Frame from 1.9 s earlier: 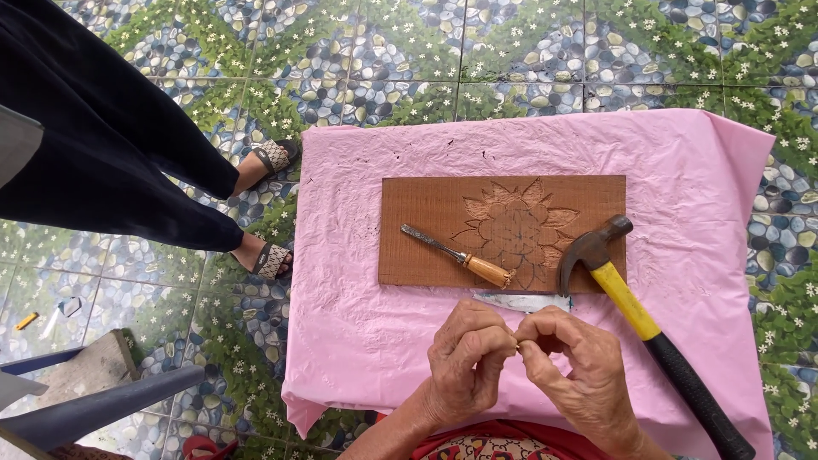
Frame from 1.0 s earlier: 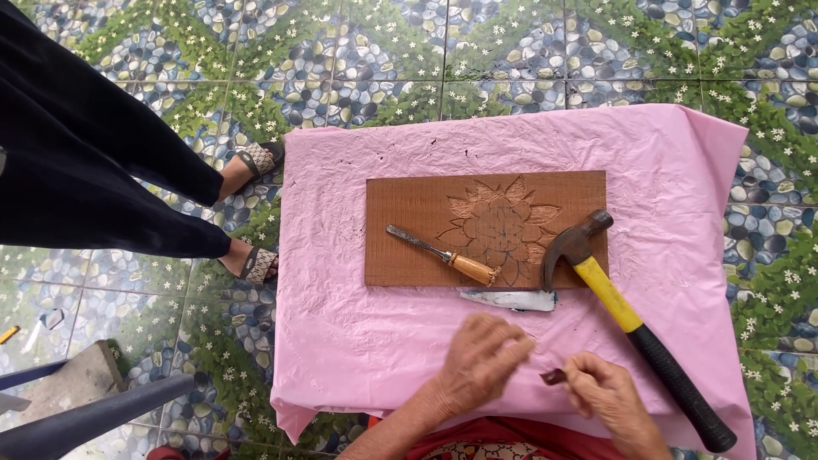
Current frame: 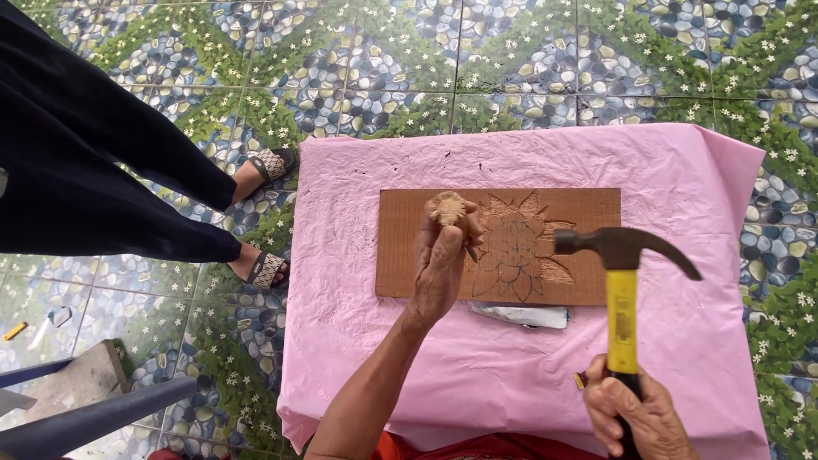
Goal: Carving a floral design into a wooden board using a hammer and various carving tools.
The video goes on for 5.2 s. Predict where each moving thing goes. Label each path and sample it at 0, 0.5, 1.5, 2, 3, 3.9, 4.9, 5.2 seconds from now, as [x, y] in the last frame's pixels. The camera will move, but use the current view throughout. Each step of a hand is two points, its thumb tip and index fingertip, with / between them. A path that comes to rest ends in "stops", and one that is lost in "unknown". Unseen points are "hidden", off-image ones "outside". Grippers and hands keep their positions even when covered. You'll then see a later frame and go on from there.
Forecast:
wooden-handled chisel: [458, 227] [464, 227] [459, 231] [462, 230] [499, 251] [476, 242] [489, 251] [487, 249]
claw hammer with yellow and black handle: [622, 351] [578, 354] [576, 357] [575, 356] [624, 365] [629, 368] [682, 378] [640, 360]
left hand: [448, 228]/[467, 207] [467, 227]/[481, 218] [465, 230]/[475, 223] [479, 228]/[482, 235] [529, 254]/[523, 242] [503, 241]/[495, 251] [513, 254]/[506, 244] [508, 254]/[509, 243]
right hand: [601, 381]/[591, 374] [565, 375]/[558, 374] [559, 374]/[557, 376] [559, 376]/[554, 374] [610, 377]/[614, 340] [603, 376]/[592, 361] [646, 388]/[650, 339] [619, 381]/[617, 346]

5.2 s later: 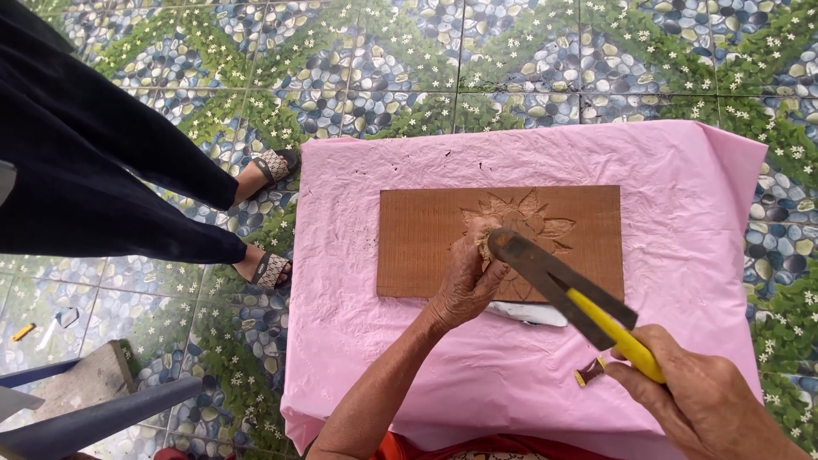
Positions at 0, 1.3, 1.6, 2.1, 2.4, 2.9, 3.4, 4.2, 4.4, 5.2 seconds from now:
wooden-handled chisel: [487, 248] [484, 245] [493, 249] [481, 248] [456, 245] [469, 248] [476, 248] [492, 248] [489, 251] [472, 257]
claw hammer with yellow and black handle: [639, 358] [644, 339] [689, 378] [714, 369] [664, 358] [658, 357] [652, 359] [691, 369] [655, 361] [662, 357]
left hand: [508, 253]/[510, 243] [507, 250]/[508, 221] [511, 253]/[506, 239] [501, 250]/[497, 247] [481, 246]/[482, 243] [494, 250]/[490, 252] [501, 250]/[496, 251] [513, 256]/[507, 254] [514, 260]/[512, 246] [498, 260]/[495, 260]
right hand: [620, 380]/[619, 345] [619, 361]/[622, 327] [646, 374]/[645, 349] [673, 379]/[672, 366] [636, 374]/[629, 364] [633, 374]/[624, 364] [630, 381]/[621, 355] [656, 382]/[657, 343] [634, 374]/[644, 341] [636, 380]/[634, 346]

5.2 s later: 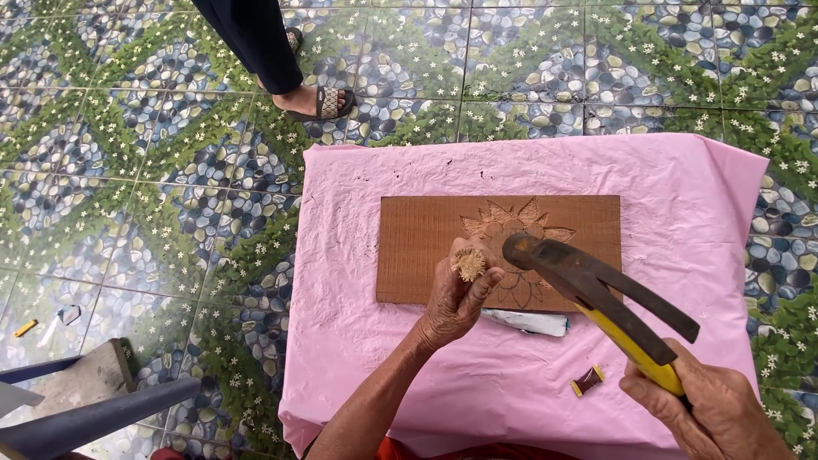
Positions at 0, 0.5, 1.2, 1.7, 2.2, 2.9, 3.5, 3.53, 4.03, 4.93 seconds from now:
wooden-handled chisel: [470, 266] [470, 264] [445, 265] [438, 314] [458, 325] [443, 363] [367, 340] [371, 337] [357, 328] [405, 345]
claw hammer with yellow and black handle: [658, 371] [636, 361] [663, 374] [659, 372] [673, 375] stops
flat white blade-shaped tool: [523, 322] [523, 322] [523, 322] [523, 322] [523, 322] [498, 354] [550, 201] [494, 231] [542, 153] [415, 182]
left hand: [496, 270]/[493, 270] [494, 266]/[491, 249] [473, 261]/[466, 260] [466, 305]/[467, 295] [500, 328]/[490, 324] [491, 358]/[479, 356] [403, 320]/[395, 311] [408, 317]/[399, 307] [388, 314]/[377, 303] [438, 336]/[435, 329]
right hand: [634, 392]/[632, 358] [616, 386]/[627, 357] [630, 389]/[632, 338] [639, 375]/[663, 353] [658, 369]/[685, 368] [510, 351]/[516, 345] [551, 196]/[557, 199] [504, 235]/[511, 234] [526, 167]/[539, 171] [412, 181]/[424, 179]

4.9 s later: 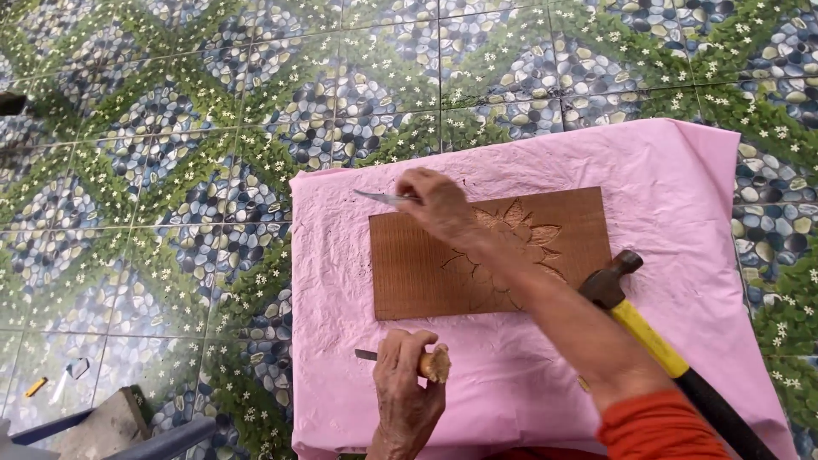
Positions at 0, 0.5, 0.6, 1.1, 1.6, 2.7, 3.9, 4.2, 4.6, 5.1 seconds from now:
wooden-handled chisel: [406, 362] [349, 379] [348, 370] [379, 294] [405, 257] [444, 259] [427, 277] [426, 279] [427, 282] [436, 279]
claw hammer with yellow and black handle: [677, 371] [677, 371] [677, 371] [677, 371] [677, 371] [587, 353] [585, 348] stops
flat white blade-shaped tool: [396, 201] [787, 144] [795, 148] [452, 369] [457, 355] stops
left hand: [438, 348]/[434, 342] [370, 360]/[363, 353] [371, 353]/[357, 341] [408, 300]/[412, 287] [423, 250]/[420, 246] [472, 243]/[469, 250] [447, 265]/[439, 269] [444, 267]/[437, 274] [446, 270]/[441, 275] [460, 277]/[457, 276]
right hand: [395, 198]/[407, 195] [771, 145]/[775, 147] [786, 150]/[792, 152] [457, 365]/[463, 358] [631, 346]/[662, 325] [587, 336]/[562, 324] [583, 337]/[563, 325] [583, 336]/[563, 325] [583, 337]/[563, 325] [568, 348]/[558, 332]

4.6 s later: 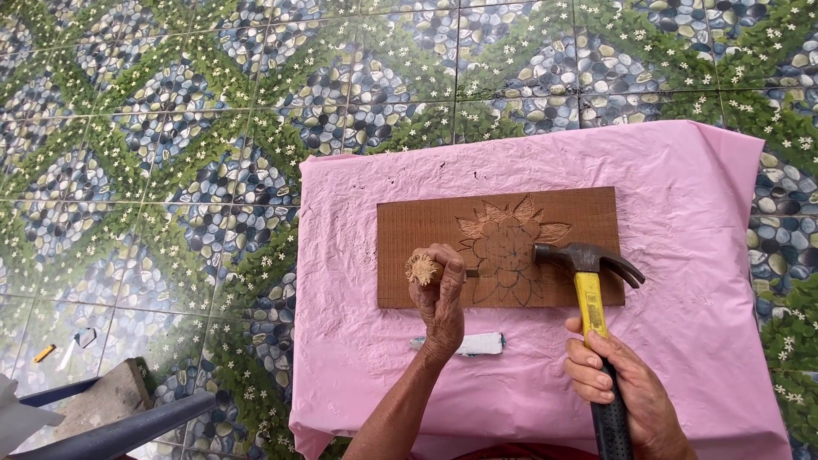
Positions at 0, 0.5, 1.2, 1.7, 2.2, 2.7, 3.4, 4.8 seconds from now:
wooden-handled chisel: [437, 271] [447, 268] [435, 281] [440, 286] [440, 286] [439, 286] [447, 285] [439, 292]
claw hammer with yellow and black handle: [597, 348] [592, 347] [607, 346] [607, 353] [605, 364] [603, 363] [580, 367] [622, 368]
left hand: [457, 260]/[452, 265] [472, 268]/[469, 266] [455, 274]/[448, 276] [461, 277]/[454, 281] [464, 280]/[456, 281] [463, 280]/[454, 282] [475, 287]/[476, 273] [463, 286]/[454, 287]
right hand: [590, 339]/[570, 325] [574, 348]/[565, 331] [582, 348]/[564, 328] [582, 363]/[564, 334] [584, 377]/[579, 324] [580, 375]/[567, 341] [573, 385]/[560, 337] [603, 380]/[591, 354]

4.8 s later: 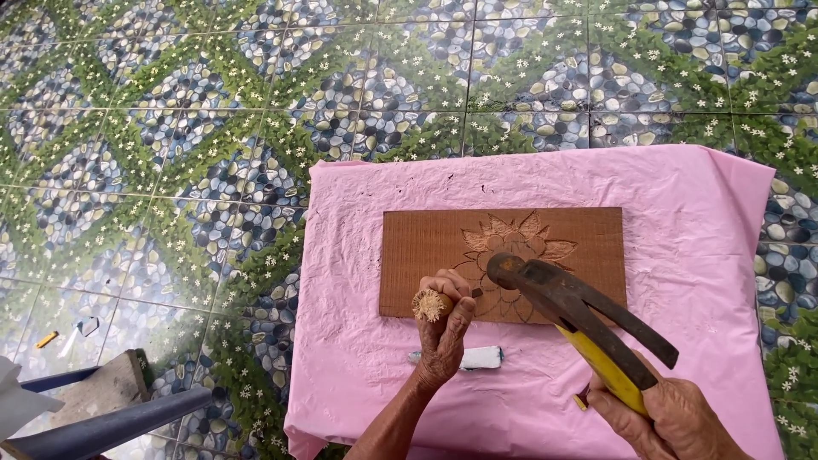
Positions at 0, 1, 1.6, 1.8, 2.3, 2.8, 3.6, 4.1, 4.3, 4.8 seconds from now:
wooden-handled chisel: [442, 303] [445, 289] [431, 269] [425, 279] [424, 286] [428, 290] [489, 360] [450, 339] [447, 335] [450, 324]
claw hammer with yellow and black handle: [622, 388] [621, 400] [609, 385] [587, 367] [572, 358] [572, 358] stops
left hand: [467, 298]/[457, 299] [470, 286]/[471, 289] [450, 268]/[443, 271] [441, 274]/[435, 280] [437, 280]/[434, 290] [441, 286]/[438, 294] [519, 378]/[508, 369] [469, 349]/[463, 343] [466, 339]/[460, 333] [473, 328]/[465, 321]
right hand: [603, 399]/[592, 372] [592, 412]/[597, 365] [587, 394]/[586, 395] [572, 369]/[565, 373] [562, 358]/[551, 358] [559, 358]/[555, 365] [548, 363]/[548, 368] stops

